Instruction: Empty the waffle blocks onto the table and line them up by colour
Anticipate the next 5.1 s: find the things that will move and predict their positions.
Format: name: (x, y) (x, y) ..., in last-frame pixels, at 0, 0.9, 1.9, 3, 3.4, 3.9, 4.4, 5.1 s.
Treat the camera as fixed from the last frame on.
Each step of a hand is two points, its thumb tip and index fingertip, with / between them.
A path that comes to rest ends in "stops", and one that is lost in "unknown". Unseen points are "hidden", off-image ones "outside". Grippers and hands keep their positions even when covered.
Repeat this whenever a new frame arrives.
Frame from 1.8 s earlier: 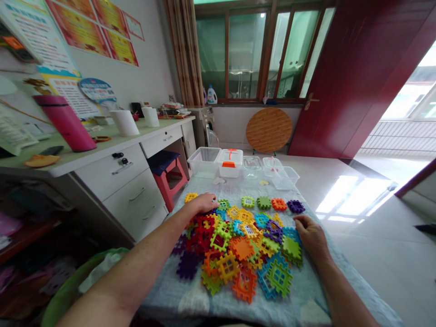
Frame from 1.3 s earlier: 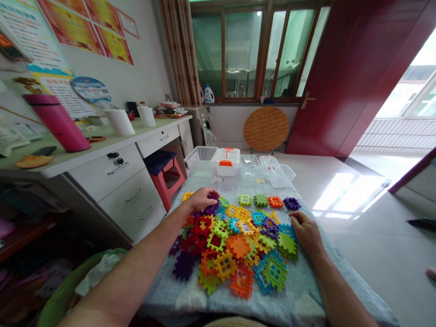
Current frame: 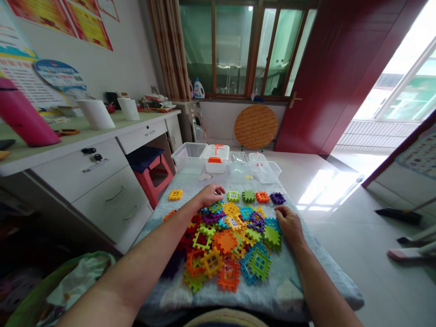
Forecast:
purple waffle block: (216, 208) (215, 222) (217, 221) (220, 216) (218, 214) (219, 213) (219, 204) (220, 194)
left hand: (223, 198)/(225, 196) (217, 240)/(225, 214) (213, 231)/(222, 213) (219, 222)/(215, 216) (219, 222)/(216, 214) (215, 222)/(217, 215) unknown

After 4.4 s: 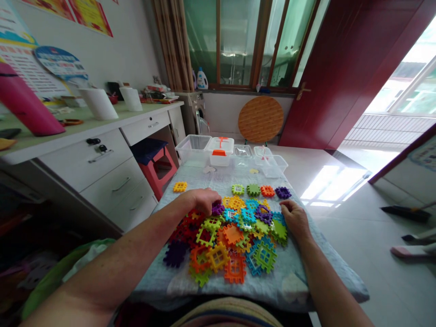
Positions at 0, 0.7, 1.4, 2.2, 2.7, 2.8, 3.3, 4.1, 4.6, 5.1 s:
purple waffle block: (224, 197) (225, 187) (225, 188) (224, 188) (224, 189) (224, 189) (224, 189) (220, 190) stops

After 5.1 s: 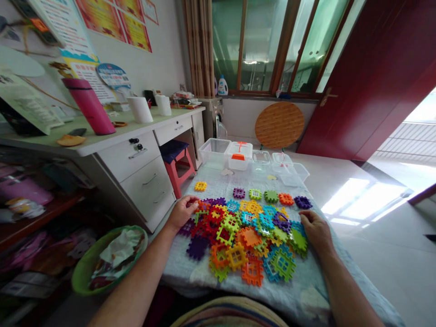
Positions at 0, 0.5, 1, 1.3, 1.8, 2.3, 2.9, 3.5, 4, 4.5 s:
red waffle block: hidden hidden hidden hidden (212, 206) (206, 206) stops
left hand: (198, 203)/(199, 201) (197, 202)/(197, 199) (210, 215)/(215, 205) (214, 217)/(223, 212) (216, 203)/(222, 199) (208, 215)/(210, 208) (208, 224)/(210, 208) (197, 207)/(194, 193) (205, 205)/(208, 186) unknown

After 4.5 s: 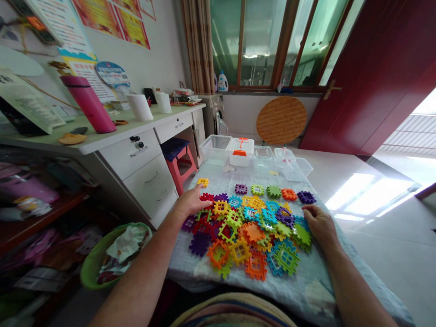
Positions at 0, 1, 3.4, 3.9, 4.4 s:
red waffle block: (206, 199) (207, 201) (216, 184) stops

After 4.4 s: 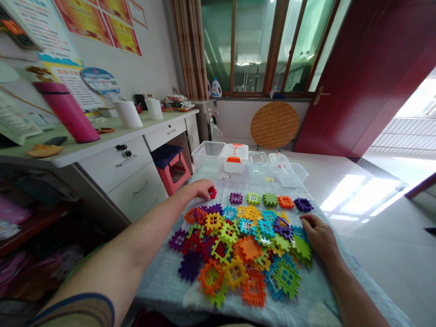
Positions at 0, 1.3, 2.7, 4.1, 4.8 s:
orange waffle block: (212, 277) (212, 277) (212, 277) (192, 320) (201, 281)
left hand: (206, 199)/(212, 196) (204, 199)/(212, 187) (202, 287)/(200, 241) (196, 310)/(198, 289) (202, 270)/(205, 267)

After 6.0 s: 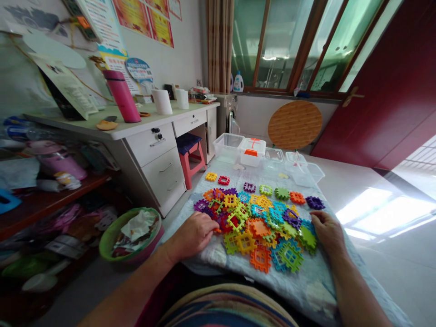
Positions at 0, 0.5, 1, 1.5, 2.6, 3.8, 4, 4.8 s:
orange waffle block: (216, 231) (226, 203) (230, 205) stops
light blue waffle block: (244, 197) (244, 197) (244, 197) (244, 197) hidden hidden (241, 192) (252, 192)
left hand: (213, 232)/(219, 233) (227, 204)/(230, 208) (210, 193)/(213, 193) (238, 232)/(238, 213) (260, 197)/(269, 197) (237, 209)/(240, 203) (237, 206)/(245, 197) (256, 199)/(258, 199)

